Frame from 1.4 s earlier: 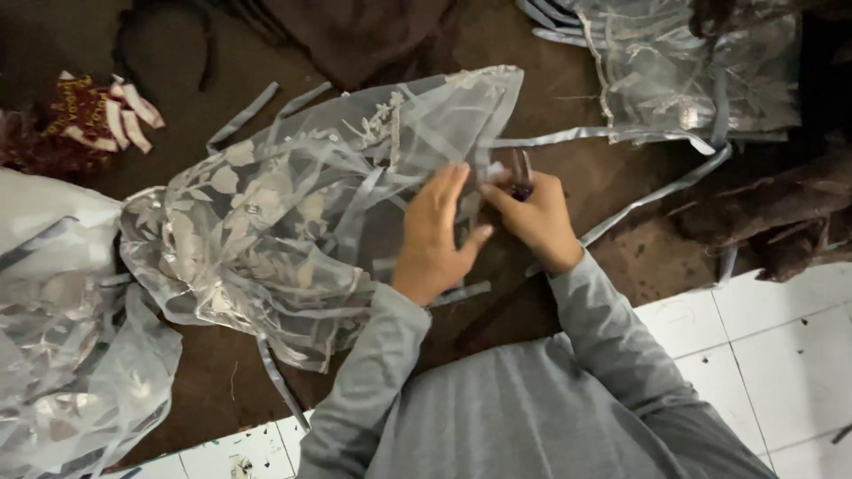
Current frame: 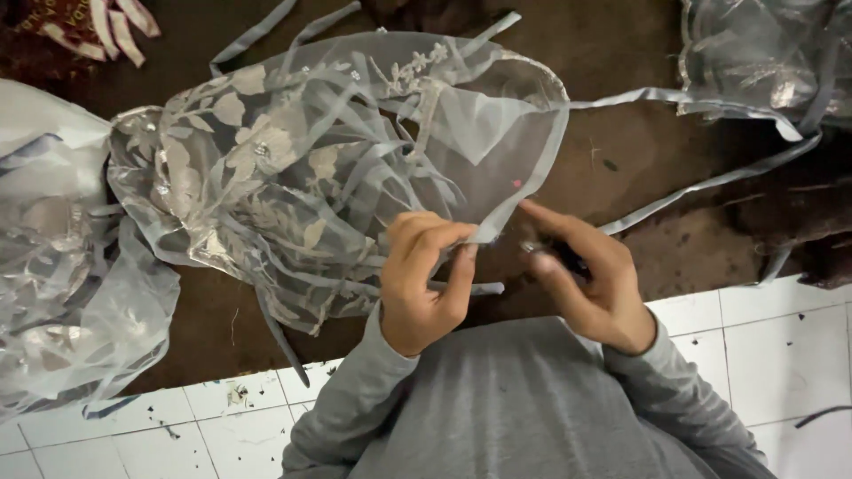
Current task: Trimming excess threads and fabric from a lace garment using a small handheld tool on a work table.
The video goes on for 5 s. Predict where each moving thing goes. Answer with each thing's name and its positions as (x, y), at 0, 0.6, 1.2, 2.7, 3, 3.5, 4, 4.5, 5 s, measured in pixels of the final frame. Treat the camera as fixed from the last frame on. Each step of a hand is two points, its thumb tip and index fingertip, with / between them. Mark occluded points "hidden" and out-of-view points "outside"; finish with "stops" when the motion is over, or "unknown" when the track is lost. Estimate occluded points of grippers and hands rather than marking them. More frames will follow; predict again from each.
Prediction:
small dark-handled thread snips: (559, 255) (543, 275) (537, 275) (540, 277) (539, 278) (539, 279) (538, 280) (538, 280) (564, 261)
left hand: (473, 241)/(476, 230) (467, 257)/(496, 250) (466, 258)/(497, 252) (492, 267)/(494, 270) (492, 268)/(496, 271) (490, 268)/(496, 271) (490, 269)/(496, 270) (490, 269)/(496, 273) (488, 272)/(486, 274)
right hand: (542, 259)/(528, 204) (514, 285)/(518, 258) (508, 288)/(515, 264) (511, 295)/(519, 266) (512, 290)/(520, 269) (511, 294)/(519, 270) (513, 295)/(519, 274) (514, 294)/(518, 276) (529, 272)/(538, 253)

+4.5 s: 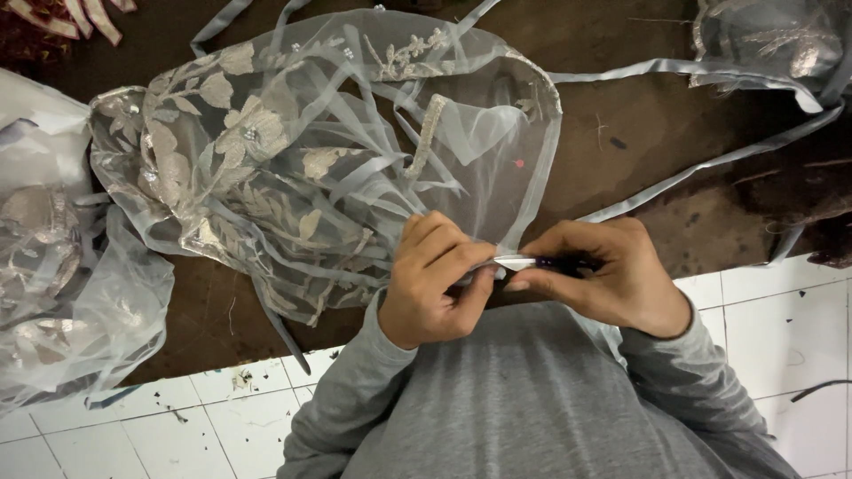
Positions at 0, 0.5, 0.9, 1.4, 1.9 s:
small dark-handled thread snips: (543, 263) (570, 243) (562, 252) (563, 240) (551, 243)
left hand: (493, 254)/(499, 257) (490, 257)/(489, 259) (491, 252)/(490, 258) (492, 257)/(493, 258) (472, 241)/(476, 278)
right hand: (517, 279)/(522, 260) (533, 256)/(543, 235) (507, 259)/(501, 237) (517, 237)/(508, 246) (494, 247)/(495, 242)

